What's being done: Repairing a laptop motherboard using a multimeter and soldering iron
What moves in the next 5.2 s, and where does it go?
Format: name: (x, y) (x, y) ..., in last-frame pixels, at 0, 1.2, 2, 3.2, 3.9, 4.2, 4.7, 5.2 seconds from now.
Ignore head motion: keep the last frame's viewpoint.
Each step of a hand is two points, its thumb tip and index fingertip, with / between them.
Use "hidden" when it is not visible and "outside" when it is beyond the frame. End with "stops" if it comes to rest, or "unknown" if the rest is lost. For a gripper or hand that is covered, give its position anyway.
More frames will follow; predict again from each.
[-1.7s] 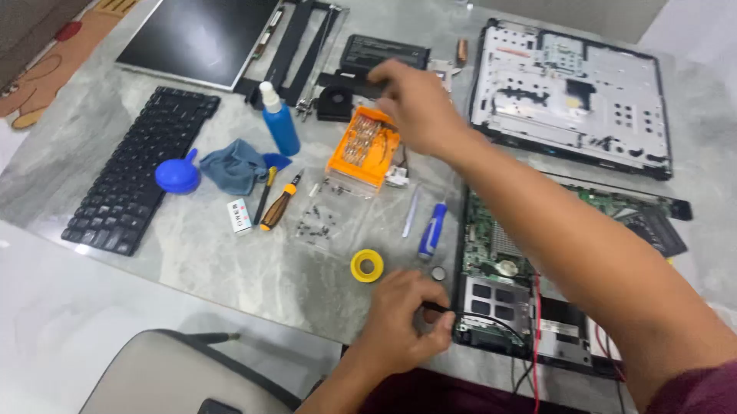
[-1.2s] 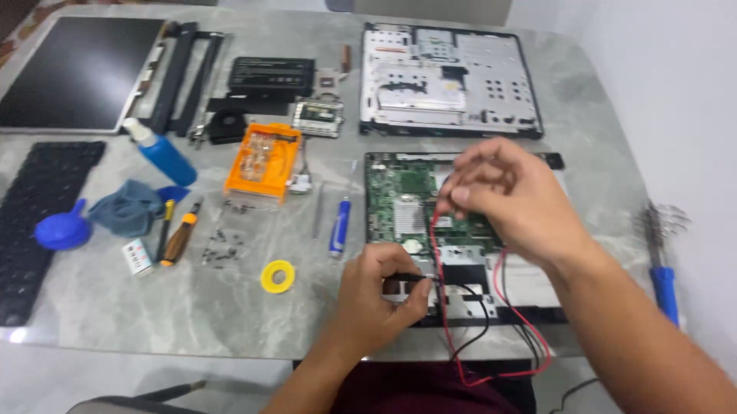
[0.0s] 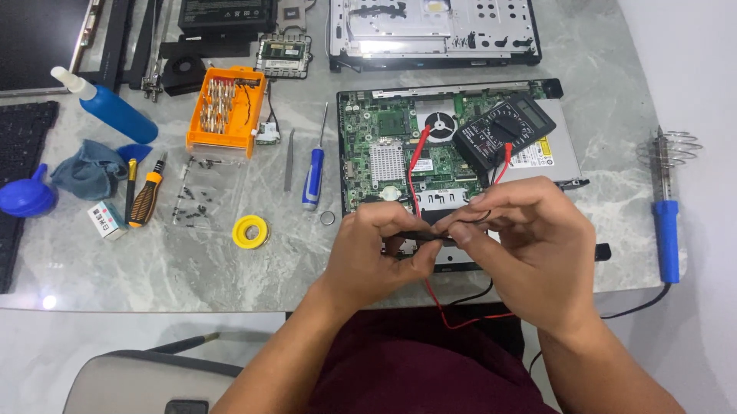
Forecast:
black multimeter probe: (415, 236) (484, 209) (481, 207) (457, 218) (467, 217) (472, 216) (455, 210) (445, 203)
short black twist tie: (479, 219) (556, 184) (546, 192) (562, 173) (541, 171) (536, 170) (525, 168) (525, 157)
left hand: (436, 247)/(427, 235) (501, 213)/(493, 206) (496, 211)/(484, 204) (487, 222)/(469, 212) (481, 220)/(468, 211) (480, 217)/(467, 210) (474, 219)/(463, 212) (461, 208)/(471, 197)
right hand: (456, 229)/(481, 208) (520, 207)/(560, 205) (517, 205)/(561, 217) (509, 217)/(513, 227) (501, 218)/(501, 228) (502, 214)/(501, 228) (492, 209)/(494, 220) (486, 200)/(487, 197)

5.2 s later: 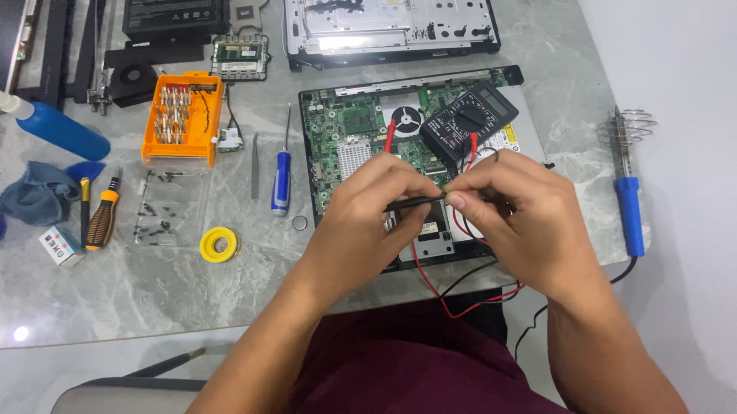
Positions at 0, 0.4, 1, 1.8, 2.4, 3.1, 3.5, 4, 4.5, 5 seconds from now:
black multimeter probe: (411, 201) (416, 196) (428, 190) (432, 195) (415, 187) (397, 195) (382, 195) (360, 191) (279, 221) (292, 231)
short black twist tie: (486, 149) (483, 158) (503, 160) (491, 163) (477, 170) (485, 169) (473, 170) (461, 171) (343, 149) (260, 133)
left hand: (428, 205)/(436, 193) (431, 205)/(429, 160) (365, 187)/(362, 178) (390, 222)/(388, 181) (395, 189)/(387, 171) (387, 191)/(369, 188) (381, 187)/(357, 189) (397, 208)/(397, 192) (305, 231)/(306, 216) (300, 259)/(291, 233)
right hand: (452, 195)/(453, 192) (447, 200)/(446, 193) (492, 190)/(489, 211) (489, 205)/(477, 202) (481, 210)/(473, 205) (456, 212)/(458, 213) (437, 211)/(443, 214) (419, 208)/(423, 205) (365, 188)/(351, 187) (254, 147)/(254, 136)

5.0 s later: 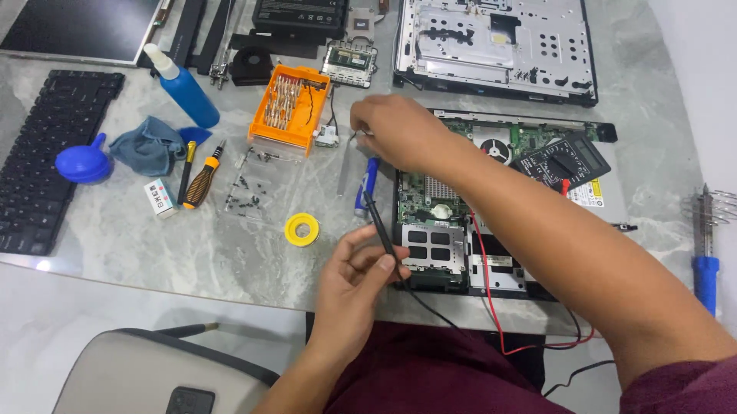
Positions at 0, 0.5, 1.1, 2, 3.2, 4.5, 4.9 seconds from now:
black multimeter probe: (381, 231) (392, 224) (394, 237) (459, 244) (566, 191) (550, 204) (553, 219)
red multimeter probe: (478, 173) (475, 178) (550, 147) (484, 260) (579, 183) (565, 186) (575, 184)
silver coin cell battery: (383, 225) (383, 225) (383, 225) (383, 225) hidden (504, 162) (512, 173)
left hand: (386, 259)/(378, 233) (389, 255)/(385, 215) (393, 280)/(393, 242) (477, 298)/(469, 258) (398, 208)/(388, 197) (491, 168)/(497, 176) (493, 176)/(506, 184)
right hand: (358, 145)/(360, 135) (491, 189)/(461, 180) (575, 160)/(555, 164) (480, 298)/(471, 285) (587, 200)/(606, 194) (553, 220)/(575, 200) (585, 190)/(588, 183)

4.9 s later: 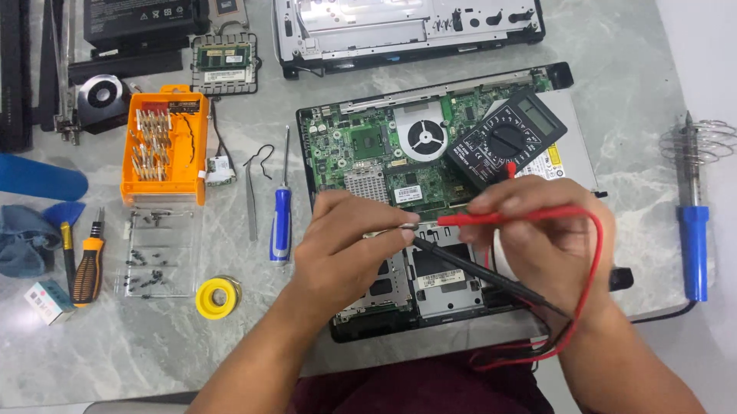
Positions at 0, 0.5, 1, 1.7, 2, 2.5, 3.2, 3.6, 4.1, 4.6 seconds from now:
black multimeter probe: (474, 270) (471, 290) (487, 270) (491, 262) (490, 259) (473, 249) (683, 229) outside (695, 154) (459, 136)
red multimeter probe: (495, 217) (481, 207) (480, 203) (487, 205) (487, 206) (512, 271) outside outside (721, 222) (512, 235)
silver coin cell battery: (408, 227) (413, 240) (423, 242) (424, 242) (420, 239) (400, 226) hidden hidden hidden (287, 320)
left hand: (392, 225)/(408, 236) (408, 243)/(413, 246) (415, 249)/(420, 255) (417, 244)/(420, 255) (414, 245)/(415, 253) (398, 232)/(396, 234) (311, 315)/(315, 313) (295, 326)/(298, 321) (290, 297)/(282, 271) (481, 231)/(468, 174)
right hand: (509, 224)/(511, 212) (500, 198)/(485, 196) (496, 188)/(478, 193) (497, 191)/(478, 198) (496, 194)/(479, 201) (470, 280)/(470, 233) (679, 227)/(652, 203) (684, 188)/outside (608, 151)/(688, 94) (514, 240)/(474, 196)

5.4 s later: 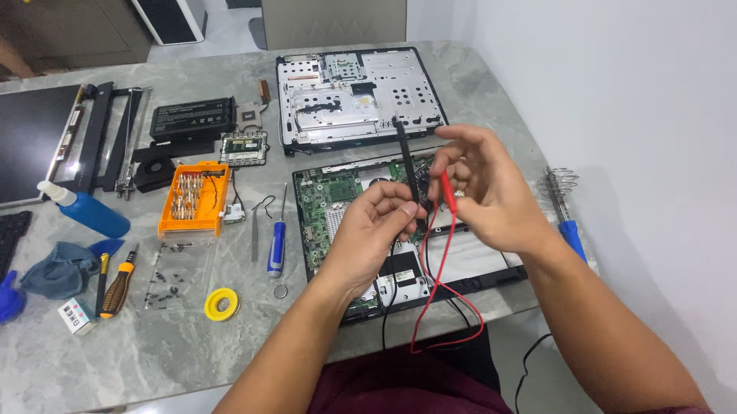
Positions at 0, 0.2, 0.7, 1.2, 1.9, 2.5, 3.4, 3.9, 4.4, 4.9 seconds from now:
black digital multimeter: (424, 176) (424, 176) (424, 176) (424, 176) (424, 176) (424, 176) (464, 128) (498, 64) (484, 84) (486, 90)
black multimeter probe: (407, 161) (437, 167) (462, 155) (468, 167) (441, 173) (362, 176) hidden hidden hidden (478, 7)
red multimeter probe: (448, 191) (455, 186) (462, 178) (472, 187) (459, 188) (395, 179) hidden hidden hidden (493, 3)
left hand: (412, 206)/(411, 195) (417, 212)/(417, 198) (412, 208)/(417, 204) (414, 208)/(416, 208) (408, 206)/(414, 195) (387, 190)/(401, 193) unknown
right hand: (453, 206)/(441, 129) (428, 197)/(419, 138) (430, 169)/(440, 160) (429, 177)/(447, 176) (413, 205)/(427, 167) (419, 200)/(384, 164) (484, 155)/(458, 110) (480, 80)/(519, 52) (464, 96)/(497, 88) (498, 36)/(494, 13)

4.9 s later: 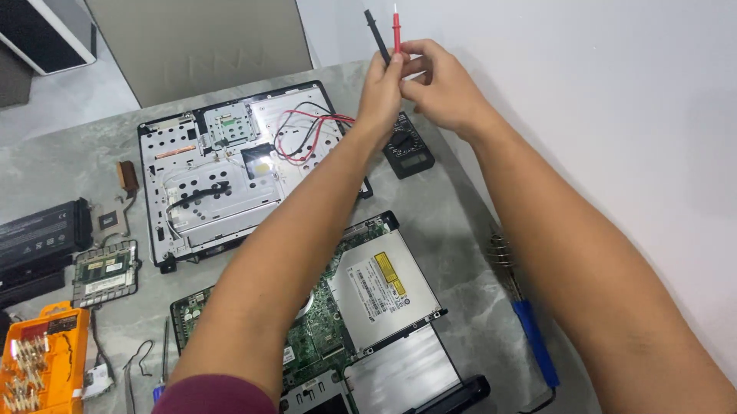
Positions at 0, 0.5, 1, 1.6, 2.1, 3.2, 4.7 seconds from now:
black digital multimeter: (405, 146) (405, 146) (405, 146) (405, 146) (395, 146) (347, 262) (347, 262)
black multimeter probe: (378, 38) (412, 17) (404, 77) (397, 124) hidden hidden hidden
red multimeter probe: (396, 31) (425, 20) (410, 67) (398, 105) (376, 153) hidden hidden
left hand: (396, 55)/(404, 52) (409, 106)/(394, 61) (315, 69)/(315, 101) (364, 62)/(359, 61) (348, 66)/(309, 49) outside outside
right hand: (405, 86)/(396, 53) (424, 44)/(415, 26) (451, 11)/(442, 1) (416, 124)/(414, 115) (385, 160)/(398, 137) (290, 282)/(279, 265) (546, 369)/(547, 359)

